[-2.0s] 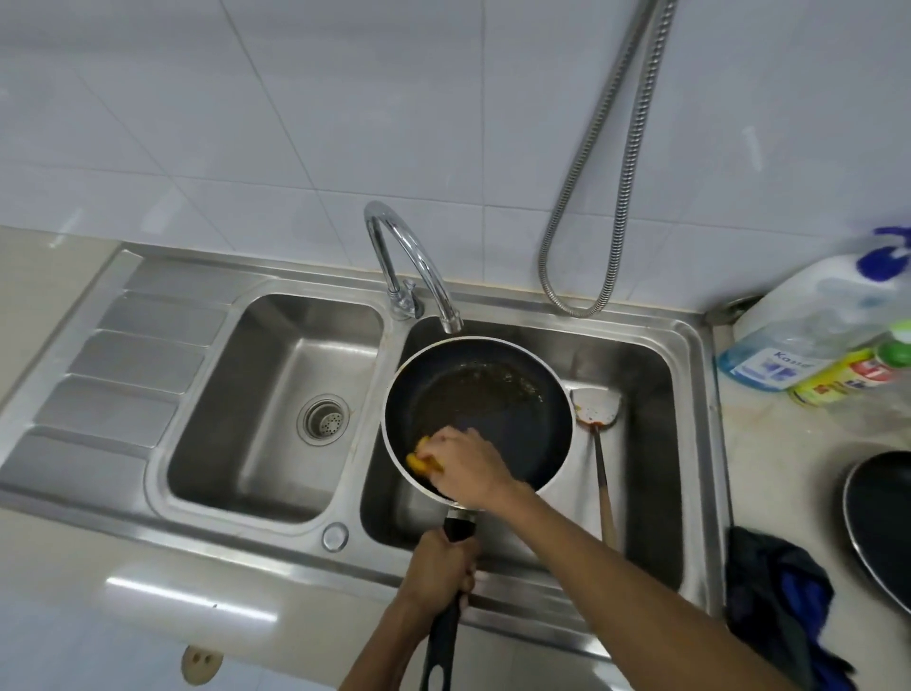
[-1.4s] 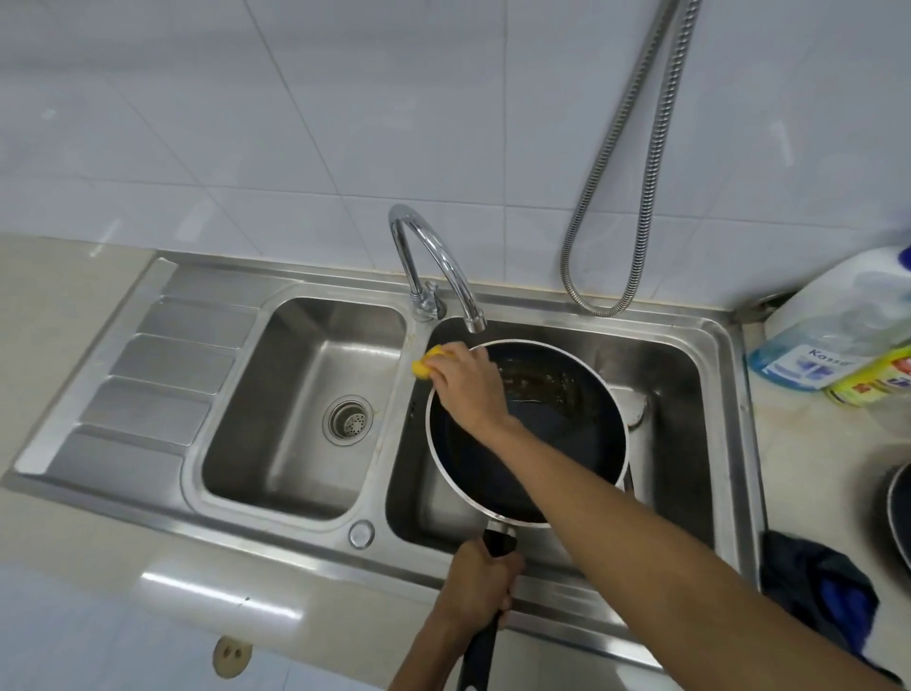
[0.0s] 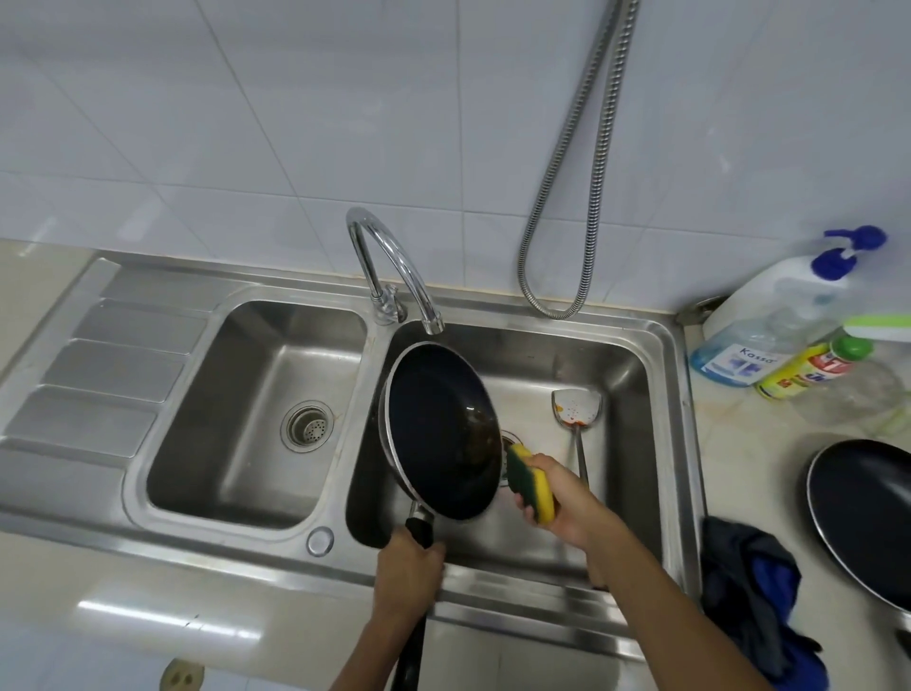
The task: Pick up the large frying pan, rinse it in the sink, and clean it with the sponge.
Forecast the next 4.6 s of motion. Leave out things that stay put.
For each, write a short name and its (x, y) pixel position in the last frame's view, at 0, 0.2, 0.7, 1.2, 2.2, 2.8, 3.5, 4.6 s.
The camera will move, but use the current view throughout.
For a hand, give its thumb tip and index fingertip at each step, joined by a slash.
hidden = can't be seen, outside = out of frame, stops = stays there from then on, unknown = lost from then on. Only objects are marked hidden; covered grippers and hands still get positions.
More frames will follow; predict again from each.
large black frying pan with purple exterior: (441, 430) (443, 437) (449, 436) (443, 437) (475, 437) (487, 426) (498, 410) (489, 389)
yellow and green sponge: (531, 483) (542, 495) (512, 473) (550, 480) (722, 421) (740, 444) stops
left hand: (439, 545)/(424, 551) (433, 554)/(415, 552) (434, 549)/(416, 549) (447, 559)/(441, 575) (490, 564)/(486, 571) (509, 549)/(511, 561) (522, 505)/(516, 569) (357, 367)/(358, 389)
right hand: (524, 464)/(516, 474) (531, 461)/(523, 467) (517, 460)/(525, 487) (546, 436)/(539, 452) (710, 430)/(736, 410) (621, 456)/(635, 467) (556, 536)/(531, 562) (558, 521)/(578, 515)

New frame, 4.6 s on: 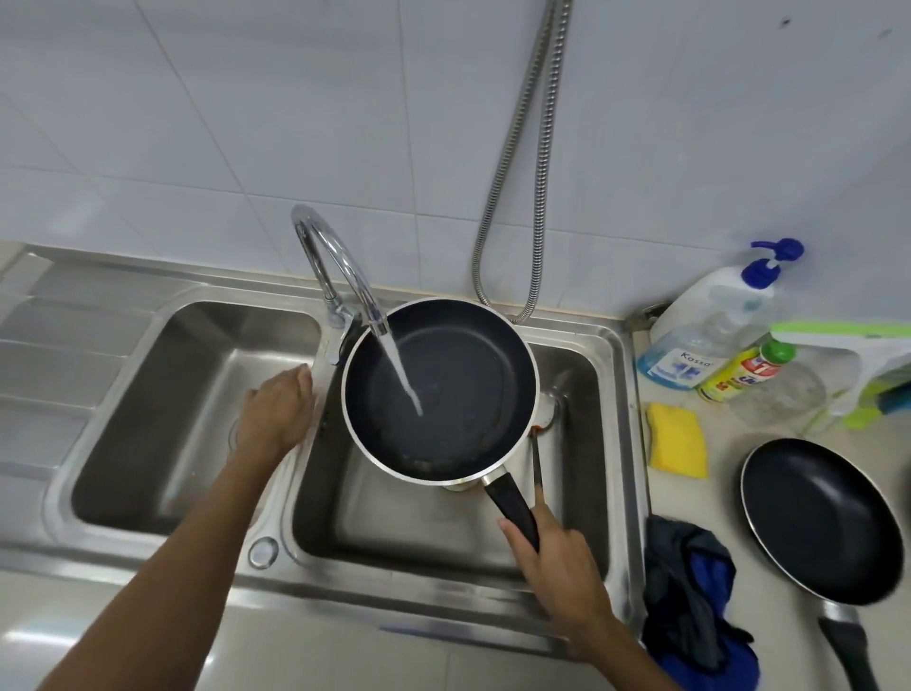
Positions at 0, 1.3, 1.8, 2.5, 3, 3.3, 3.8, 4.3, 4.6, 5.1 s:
large black frying pan with purple exterior: (440, 390) (424, 411) (434, 406) (437, 415) (463, 427) (457, 416) (460, 412) (468, 427) (474, 421) (463, 410)
chrome faucet lever: (342, 339) (342, 339) (342, 339) (342, 339) (342, 339) (342, 339) (342, 339) (343, 337) (341, 296) (345, 303)
left hand: (304, 368)/(305, 392) (517, 524)/(519, 540) (515, 517)/(516, 534) (522, 518)/(524, 537) (559, 522)/(555, 550) (547, 516)/(556, 531) (411, 479)/(402, 492) (324, 350)/(331, 348) (357, 304)/(345, 287) (437, 468)/(432, 474)
right hand: (505, 521)/(526, 515) (504, 544)/(520, 543) (506, 538)/(519, 536) (517, 543)/(530, 526) (544, 558)/(546, 527) (530, 577)/(539, 517) (516, 560)/(525, 530) (530, 562)/(540, 527) (537, 554)/(548, 524) (521, 550)/(536, 514)

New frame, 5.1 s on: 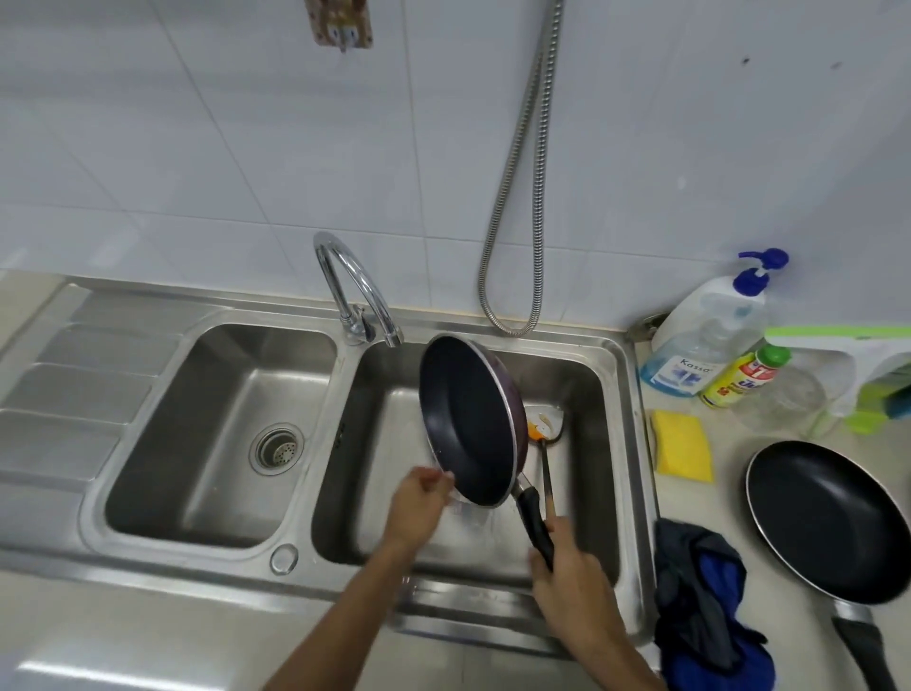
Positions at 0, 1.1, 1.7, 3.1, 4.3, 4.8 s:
large black frying pan with purple exterior: (473, 419) (457, 428) (462, 431) (432, 444) (465, 426) (492, 444)
blue and gray cloth: (705, 606) (711, 615) (407, 515) (435, 406) (463, 543) (471, 396)
left hand: (449, 476)/(444, 483) (510, 532)/(497, 563) (462, 583)/(453, 603) (409, 591)/(385, 608) (439, 584)/(426, 596) (460, 599)/(438, 607)
right hand: (531, 553)/(545, 519) (659, 595)/(677, 553) (373, 501)/(351, 479) (424, 401)/(411, 378) (452, 482)/(447, 461) (460, 381)/(462, 360)

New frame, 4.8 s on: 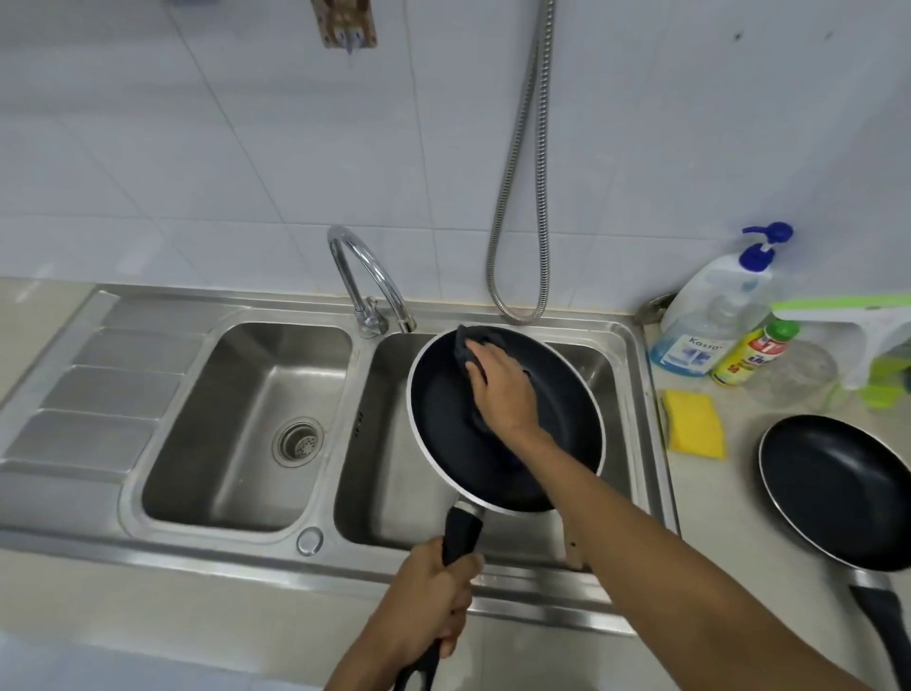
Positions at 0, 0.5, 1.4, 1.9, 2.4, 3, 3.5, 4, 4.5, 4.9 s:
large black frying pan with purple exterior: (505, 419) (480, 406) (487, 409) (451, 403) (464, 397) (469, 410) (434, 436) (532, 458) outside outside
blue and gray cloth: (484, 378) (469, 513) (499, 373) (531, 480) (736, 558) (753, 597) stops
left hand: (480, 564)/(459, 570) (461, 548)/(445, 554) (477, 551)/(449, 559) (448, 533)/(418, 544) (482, 524)/(456, 538) (532, 506)/(552, 527) (499, 550)/(509, 548) (606, 637)/(585, 561) outside outside
right hand: (473, 365)/(474, 345) (458, 442)/(448, 421) (469, 359)/(474, 355) (488, 445)/(479, 447) (726, 533)/(725, 522) (525, 544)/(521, 506) (486, 593)/(483, 552) (574, 686)/(602, 600) outside outside

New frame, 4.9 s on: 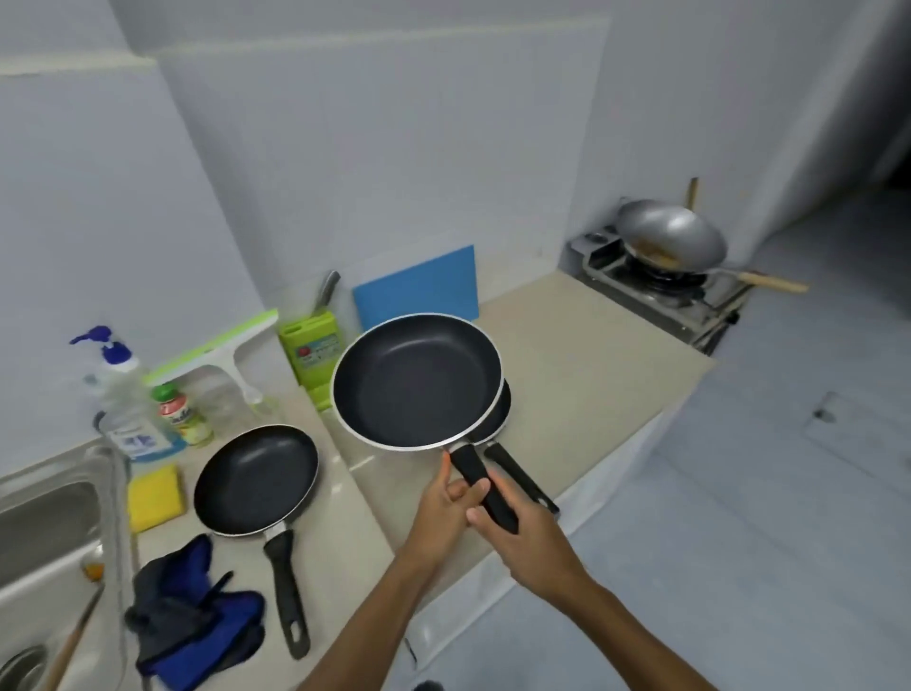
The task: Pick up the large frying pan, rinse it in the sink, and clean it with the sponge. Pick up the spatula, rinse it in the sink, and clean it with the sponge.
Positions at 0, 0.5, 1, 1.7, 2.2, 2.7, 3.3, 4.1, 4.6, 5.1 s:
large black frying pan with purple exterior: (417, 382) (574, 315) (600, 298) (600, 293) (593, 298) (591, 301) (600, 296) hidden hidden hidden
left hand: (488, 483)/(475, 447) (628, 383)/(614, 360) (654, 344)/(625, 337) (652, 337)/(624, 331) (650, 346)/(617, 340) (649, 351)/(616, 343) (630, 343)/(599, 348) (358, 541)/(303, 561) outside outside
right hand: (471, 508)/(481, 464) (617, 390)/(619, 374) (652, 352)/(646, 342) (657, 341)/(644, 340) (651, 349)/(640, 345) (651, 351)/(637, 352) (639, 344)/(628, 336) (387, 516)/(363, 496) outside/(45, 667) outside

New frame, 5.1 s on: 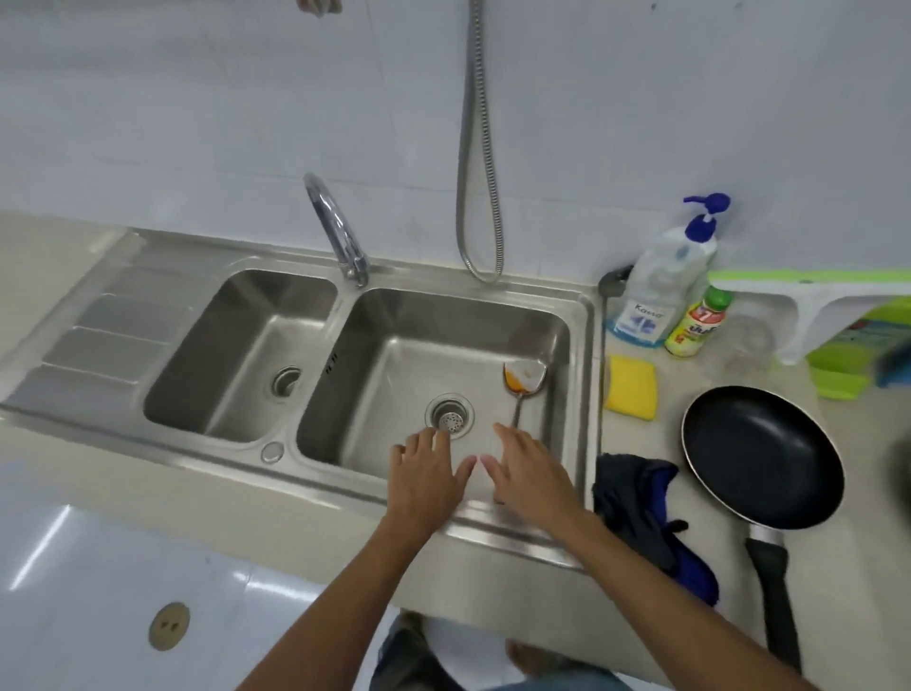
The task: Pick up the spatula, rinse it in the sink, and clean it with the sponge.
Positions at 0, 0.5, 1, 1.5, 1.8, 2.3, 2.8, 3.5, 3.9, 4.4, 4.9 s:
yellow and green sponge: (631, 388) (631, 388) (631, 388) (631, 388) (631, 388) (631, 388) (631, 388) (631, 388) (631, 388) (627, 378) (465, 373)
metal spatula with wooden handle: (518, 407) (516, 418) (472, 396) (422, 375) (412, 374) (403, 382) (401, 385) (407, 383) (425, 396) (434, 395) (440, 397)
left hand: (472, 453)/(441, 428) (410, 456)/(398, 434) (377, 334)/(365, 310) (362, 275)/(357, 249) (355, 288)/(349, 260) (352, 296)/(346, 262) (364, 286)/(358, 245) (410, 386)/(415, 413) (419, 398)/(427, 410) (422, 407)/(433, 410) (420, 406)/(425, 417)
right hand: (487, 454)/(500, 425) (498, 458)/(510, 432) (457, 446)/(465, 409) (412, 421)/(420, 387) (402, 421)/(409, 385) (394, 427)/(400, 391) (394, 429)/(398, 392) (397, 425)/(395, 386) (452, 389)/(469, 380) (607, 396)/(632, 381) (463, 387)/(467, 363)

